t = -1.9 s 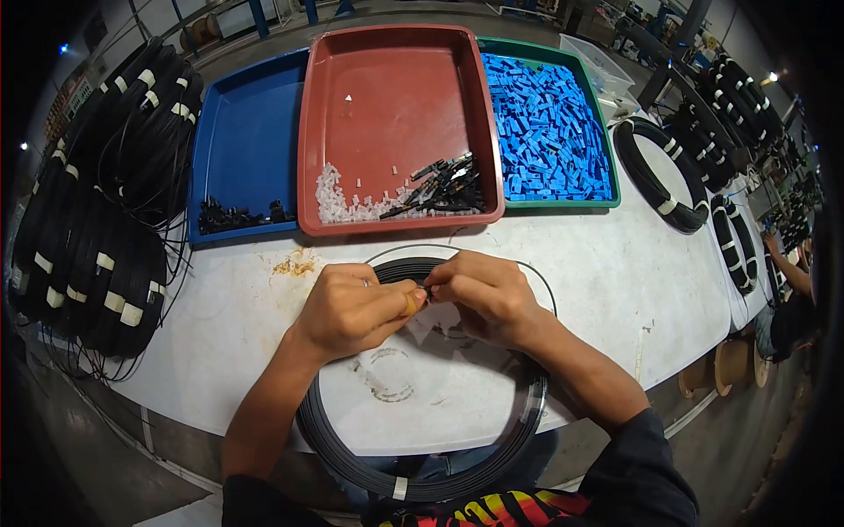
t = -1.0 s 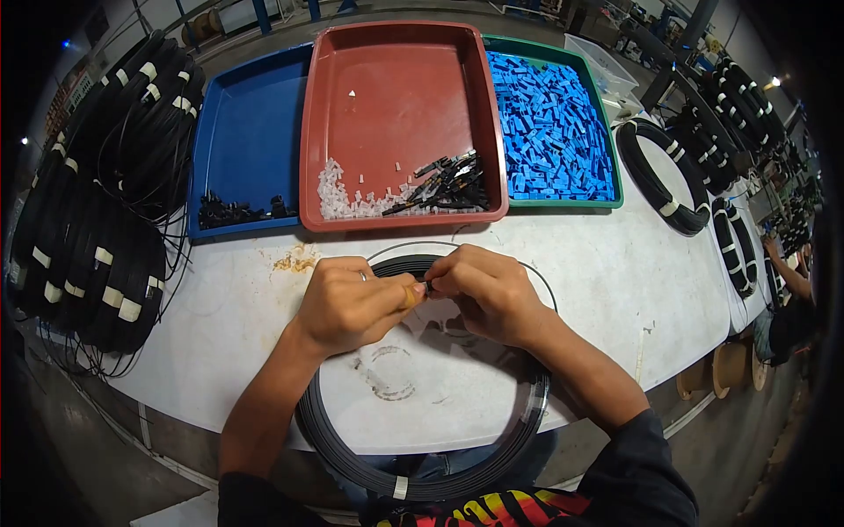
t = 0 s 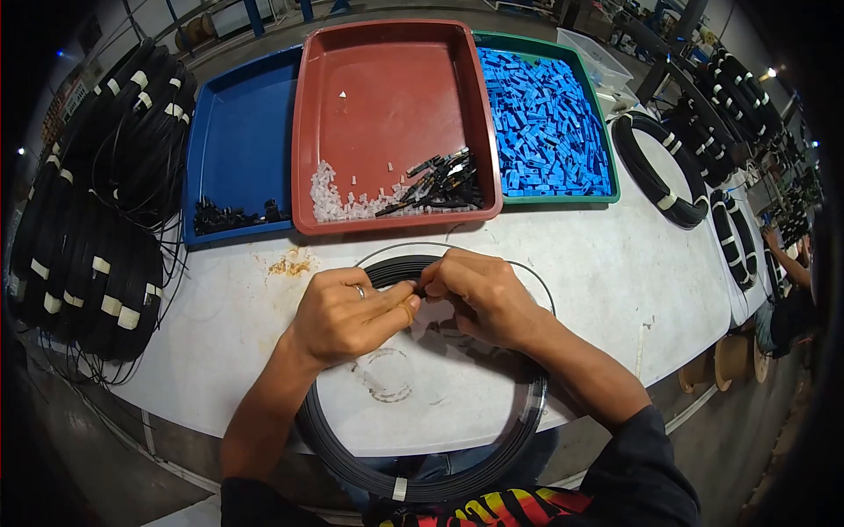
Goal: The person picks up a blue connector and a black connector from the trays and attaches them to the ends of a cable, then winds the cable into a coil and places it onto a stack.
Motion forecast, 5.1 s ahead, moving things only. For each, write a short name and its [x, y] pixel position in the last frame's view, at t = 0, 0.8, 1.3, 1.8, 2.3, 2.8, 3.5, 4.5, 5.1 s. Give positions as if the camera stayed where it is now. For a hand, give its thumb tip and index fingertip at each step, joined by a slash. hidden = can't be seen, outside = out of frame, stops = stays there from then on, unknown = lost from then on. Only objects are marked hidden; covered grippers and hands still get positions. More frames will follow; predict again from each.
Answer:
blue connector: hidden hidden hidden hidden hidden [398, 282] [397, 290] [370, 247] [368, 250]
left hand: [408, 303]/[403, 306] [410, 307]/[404, 310] [408, 303]/[401, 293] [410, 303]/[403, 303] [409, 301]/[397, 309] [416, 292]/[386, 230] [408, 298]/[399, 262] [297, 474]/[274, 453] [375, 482]/[316, 452]
right hand: [451, 300]/[443, 293] [450, 303]/[446, 296] [445, 295]/[440, 286] [453, 297]/[444, 292] [450, 295]/[448, 288] [435, 279]/[453, 252] [434, 286]/[447, 245] [442, 295]/[429, 240] [437, 292]/[423, 229]

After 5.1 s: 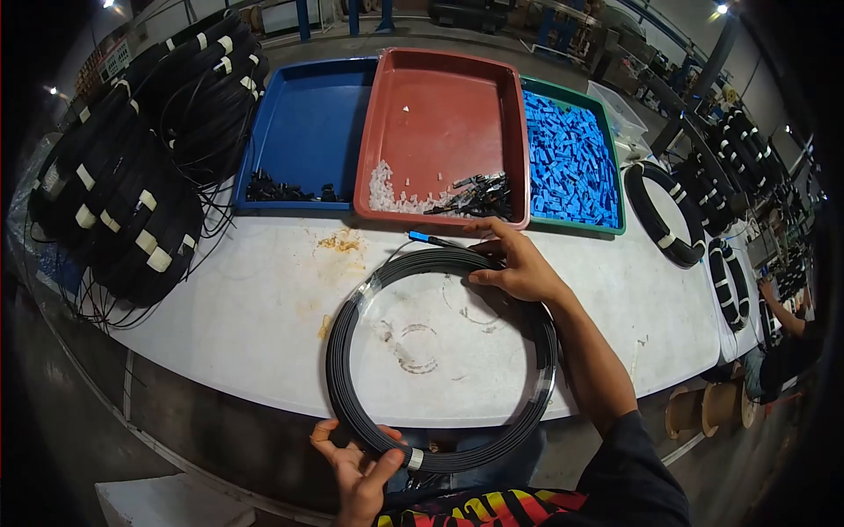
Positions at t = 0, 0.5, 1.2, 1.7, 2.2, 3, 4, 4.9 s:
black cable coil: [442, 360] [404, 301] [454, 380] [446, 385] [458, 375] [427, 350] [422, 335] [422, 329]
blue connector: [418, 237] [461, 117] hidden hidden [580, 355] hidden hidden hidden
left hand: [392, 448]/[335, 416] [348, 455]/[277, 385] [402, 452]/[385, 468] [413, 447]/[420, 470] [434, 447]/[448, 456] [413, 505]/[419, 437] [283, 192]/[299, 187] [288, 195]/[292, 186]
right hand: [471, 281]/[467, 227] [488, 217]/[516, 140] [510, 297]/[514, 252] [582, 302]/[574, 292] [552, 239]/[554, 228] [423, 242]/[426, 241] [422, 247]/[430, 251] [421, 244]/[429, 247]

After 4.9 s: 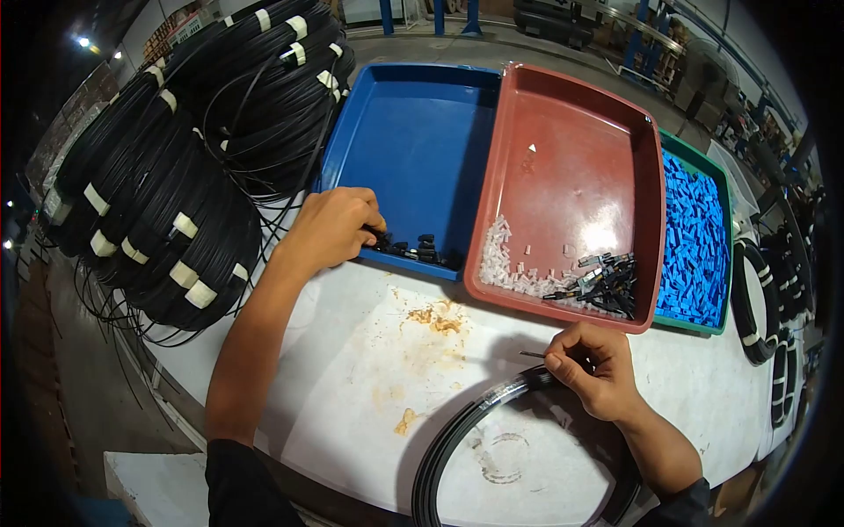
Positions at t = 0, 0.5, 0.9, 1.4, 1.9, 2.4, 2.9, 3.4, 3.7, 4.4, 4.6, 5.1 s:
black cable coil: [525, 461] [533, 462] [540, 470] [541, 481] [554, 484] stops
small black connector boot: hidden hidden [423, 220] [590, 317] [595, 354] [593, 359] [594, 362] [591, 368] [592, 368] [591, 365] [591, 366] [595, 371]
left hand: [373, 240]/[379, 227] [380, 241]/[373, 230] [416, 232]/[413, 215] [584, 333]/[579, 314] [588, 364]/[587, 347] [584, 370]/[587, 353] [589, 371]/[589, 354] [582, 380]/[585, 363] [585, 379]/[587, 364] [585, 377]/[585, 360] [584, 378]/[583, 365] [587, 382]/[582, 373]
right hand: [546, 360]/[552, 361] [547, 364]/[553, 365] [554, 369]/[558, 366] [634, 335]/[633, 334] [626, 365]/[631, 366] [627, 370]/[633, 370] [625, 371]/[631, 370] [618, 374]/[627, 372] stops

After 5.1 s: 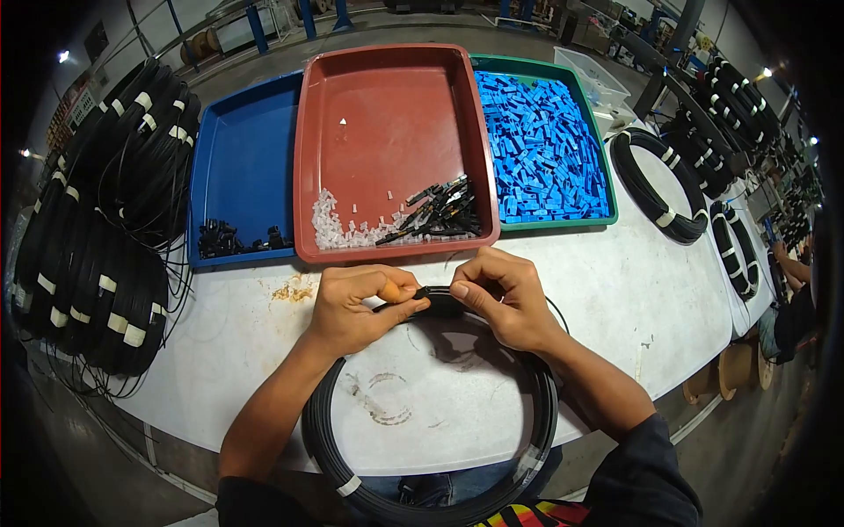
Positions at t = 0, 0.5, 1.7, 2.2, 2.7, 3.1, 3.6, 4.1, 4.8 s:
black cable coil: [430, 408] [428, 410] [431, 410] [430, 412] [434, 409] [437, 396] [424, 382] [431, 420] [431, 415]
black connector body: hidden hidden hidden hidden hidden hidden [389, 218] [422, 283] [424, 280]
left hand: [420, 304]/[406, 296] [415, 300]/[404, 295] [416, 296]/[414, 283] [417, 310]/[416, 305] [389, 280]/[398, 270] [386, 228]/[390, 215] [389, 228]/[391, 211] [423, 280]/[411, 275] [417, 291]/[426, 272]
right hand: [454, 291]/[458, 287] [457, 295]/[459, 291] [450, 298]/[449, 283] [446, 315]/[435, 299] [439, 323]/[438, 311] [442, 325]/[440, 312] [444, 315]/[440, 302] [445, 313]/[436, 295] [448, 305]/[442, 295]

